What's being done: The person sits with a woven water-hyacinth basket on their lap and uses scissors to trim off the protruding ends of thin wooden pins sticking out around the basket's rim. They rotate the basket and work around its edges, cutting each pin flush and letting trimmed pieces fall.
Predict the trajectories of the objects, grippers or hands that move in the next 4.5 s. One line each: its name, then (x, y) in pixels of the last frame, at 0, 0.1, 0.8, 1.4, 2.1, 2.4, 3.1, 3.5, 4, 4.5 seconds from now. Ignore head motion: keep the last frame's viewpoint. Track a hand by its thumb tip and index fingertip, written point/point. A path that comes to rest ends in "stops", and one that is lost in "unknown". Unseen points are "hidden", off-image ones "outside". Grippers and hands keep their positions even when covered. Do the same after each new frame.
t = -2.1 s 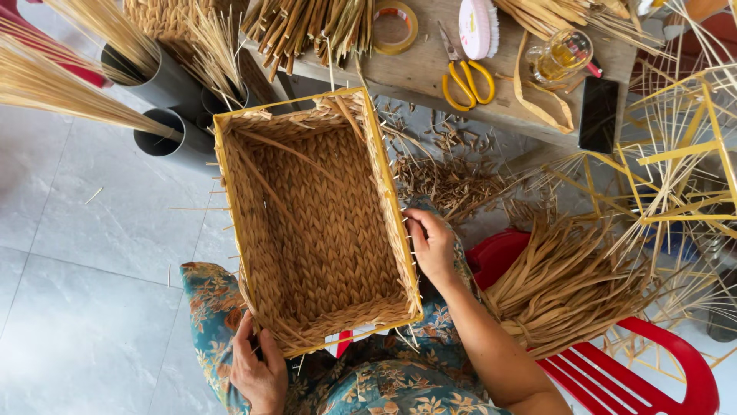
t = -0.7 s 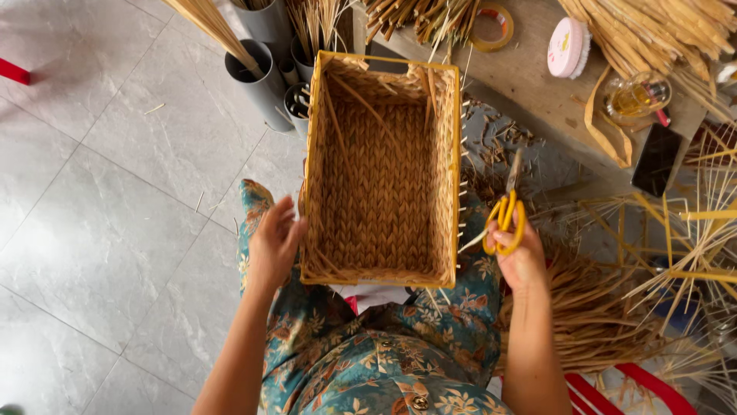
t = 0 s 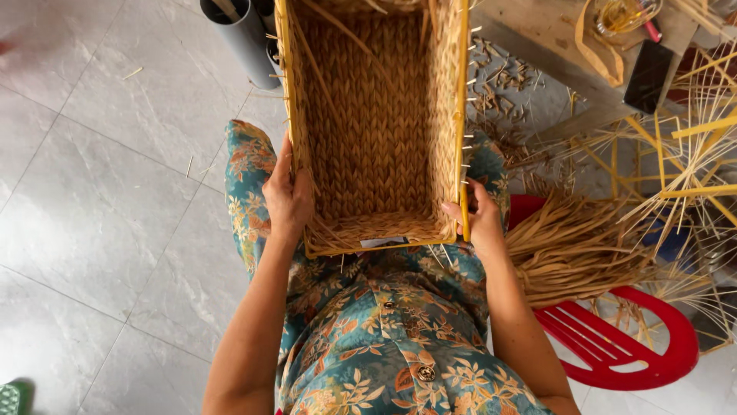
woven basket with yellow rim: (374, 115) (376, 124) (399, 152) (323, 115) (338, 128) (352, 136) (375, 135) (375, 135) (374, 119) (365, 129)
yellow-handled scissors: (465, 205) (467, 212) (490, 245) (439, 207) (428, 192) (469, 183) outside outside stops
large dark metal scissors: hidden hidden hidden hidden hidden hidden (265, 29) (265, 29) (269, 33) (277, 41)
left hand: (298, 172)/(287, 132) (300, 186)/(287, 147) (296, 214)/(280, 182) (256, 174)/(242, 125) (272, 160)/(260, 128) (286, 168)/(268, 135) (260, 149)/(265, 124) (236, 56)/(232, 47) (272, 52)/(269, 27) (278, 53)/(281, 49)
right hand: (448, 206)/(460, 181) (451, 215)/(467, 186) (468, 236)/(490, 208) (417, 209)/(435, 178) (417, 198)/(426, 176) (459, 189)/(463, 166) outside (487, 8)/outside (459, 76)/(455, 75) (442, 79)/(438, 84)

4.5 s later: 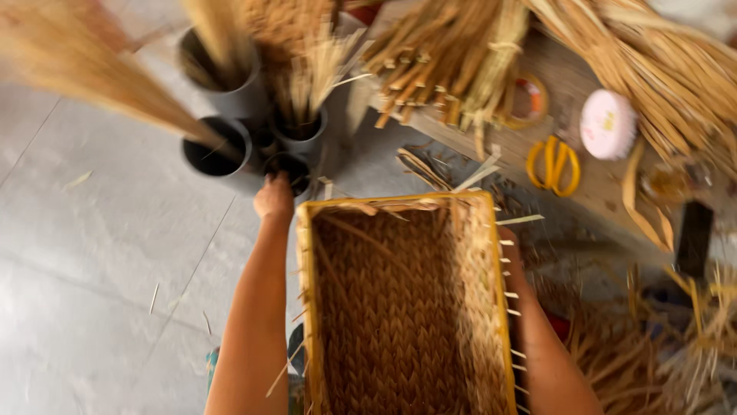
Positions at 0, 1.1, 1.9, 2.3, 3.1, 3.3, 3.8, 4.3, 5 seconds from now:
woven basket with yellow rim: (405, 309) outside (409, 386) (417, 315) outside outside outside outside outside
large dark metal scissors: (283, 171) outside outside outside outside outside outside outside outside
left hand: (283, 179)/(284, 170) outside outside outside outside outside outside outside outside
right hand: (477, 225)/(470, 226) (618, 349)/(609, 335) outside outside/(713, 395) outside outside outside outside outside

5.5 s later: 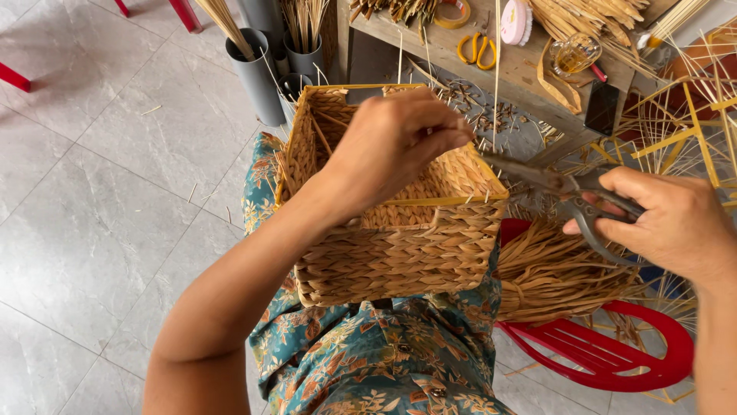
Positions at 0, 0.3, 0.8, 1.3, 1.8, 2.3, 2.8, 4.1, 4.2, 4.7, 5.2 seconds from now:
woven basket with yellow rim: (391, 202) (387, 191) (391, 173) (394, 179) (396, 180) (391, 188) (386, 196) (375, 193) (375, 193) (372, 192) (385, 184)
large dark metal scissors: (570, 190) (534, 255) (493, 243) (477, 255) (473, 242) (465, 241) (535, 267) (434, 215) (427, 215) (406, 271) (358, 283)
left hand: (466, 136)/(462, 133) (441, 272)/(458, 213) (469, 190)/(465, 181) (472, 202)/(458, 189) (471, 201)/(458, 191) (481, 190)/(467, 180) (492, 202)/(475, 200) (353, 201)/(345, 192) (351, 202)/(345, 193) (295, 204)/(301, 174) (331, 229)/(327, 220)
right hand: (587, 220)/(604, 201) (515, 234)/(533, 229) (492, 230)/(497, 194) (508, 241)/(487, 209) (504, 241)/(493, 222) (499, 239)/(486, 221) (519, 266)/(536, 253) (443, 262)/(441, 193) (431, 262)/(430, 194) (409, 297)/(404, 247) (394, 294)/(359, 258)

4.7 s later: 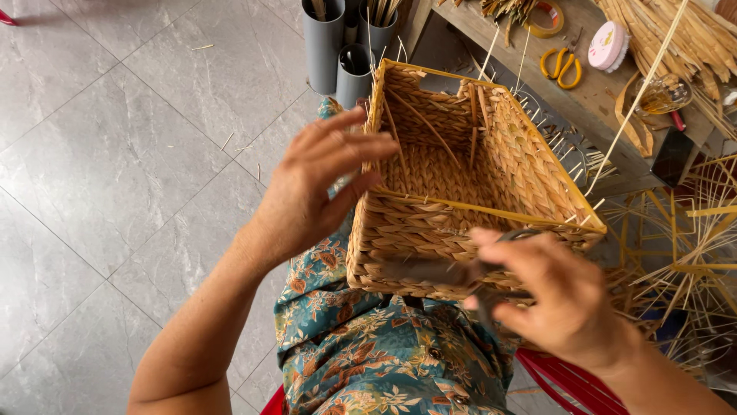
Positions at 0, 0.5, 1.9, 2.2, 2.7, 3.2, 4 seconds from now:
woven basket with yellow rim: (461, 184) (467, 179) (472, 184) (473, 188) (472, 190) (468, 192) (451, 249)
large dark metal scissors: (472, 274) (409, 273) (398, 249) (400, 244) (478, 273) (609, 278) (591, 265)
left hand: (374, 176)/(391, 147) (397, 211)/(393, 201) (414, 191)/(407, 193) (415, 185)/(418, 185) (419, 186)/(423, 180) (439, 192)/(428, 177) (342, 172)/(328, 194)
right hand: (462, 300)/(484, 249) (439, 293)/(423, 248) (423, 282)/(419, 223) (418, 278)/(418, 220) (465, 306)/(498, 255) (588, 288)/(602, 272) (586, 265)/(589, 247)

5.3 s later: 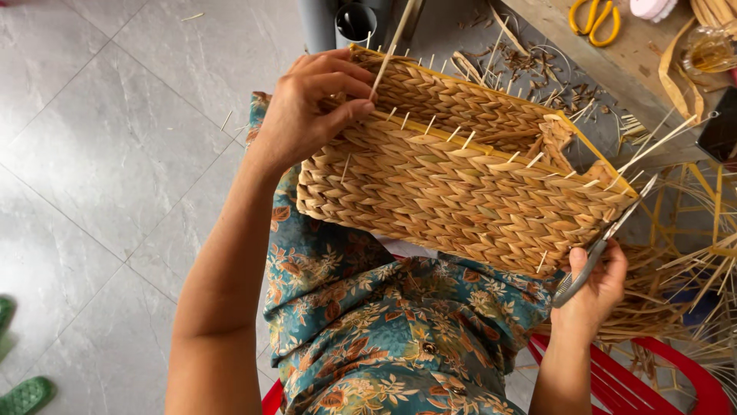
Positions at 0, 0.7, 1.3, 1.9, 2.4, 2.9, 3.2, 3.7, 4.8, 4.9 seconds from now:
woven basket with yellow rim: (461, 167) (463, 166) (464, 166) (422, 169) (432, 167) (430, 167) (429, 171) (449, 170) (468, 170) (468, 170)
large dark metal scissors: (601, 246) (602, 243) (600, 245) (584, 257) (572, 254) (572, 254) (582, 255) (597, 268) (627, 253) (633, 250)
left hand: (369, 106)/(369, 92) (363, 61)/(359, 62) (350, 48)/(349, 53) (547, 193)/(556, 180) (595, 181)/(587, 177) (603, 155)/(592, 160) (610, 151)/(599, 142) (579, 231)/(589, 218) (530, 195)/(574, 181) (514, 226)/(563, 209)
right hand: (575, 249)/(602, 239) (577, 248)/(604, 236) (575, 249)/(602, 238) (558, 260)/(587, 248) (547, 261)/(574, 248) (545, 262)/(572, 249) (559, 265)/(584, 250) (572, 274)/(623, 261) (596, 286)/(634, 246) (609, 288)/(642, 239)

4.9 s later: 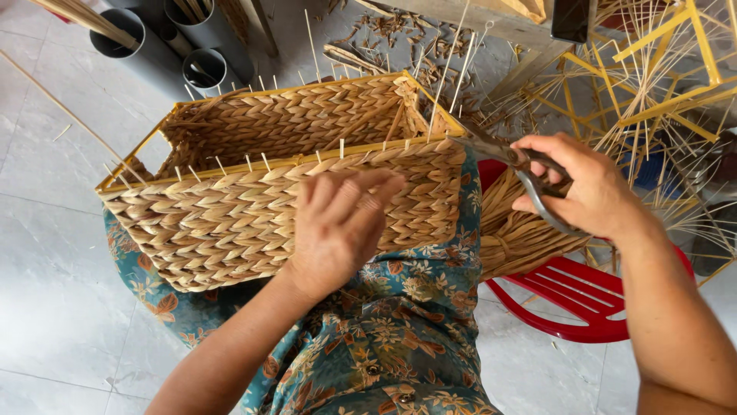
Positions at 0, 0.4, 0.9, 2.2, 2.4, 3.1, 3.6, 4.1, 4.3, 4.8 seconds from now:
woven basket with yellow rim: (286, 179) (281, 182) (283, 181) (280, 176) (269, 178) (263, 181) (258, 182) stops
large dark metal scissors: (518, 161) (502, 141) (516, 135) (453, 141) (438, 141) (371, 150) (345, 133) (324, 147) (328, 147) (313, 149)
left hand: (376, 203)/(396, 169) (392, 219)/(406, 179) (383, 234)/(391, 203) (362, 230)/(364, 199) (338, 229)/(340, 197) (307, 223)/(302, 193) (276, 220)/(267, 189) (278, 224)/(270, 191) (279, 224)/(270, 192) (266, 221)/(256, 192)
right hand: (516, 207)/(520, 148) (504, 188)/(498, 123) (525, 177)/(517, 118) (444, 185)/(456, 136) (435, 207)/(447, 140) (360, 198)/(376, 142) (349, 201)/(373, 128) (322, 210)/(336, 139) (326, 199)/(340, 140) (312, 217)/(328, 136)

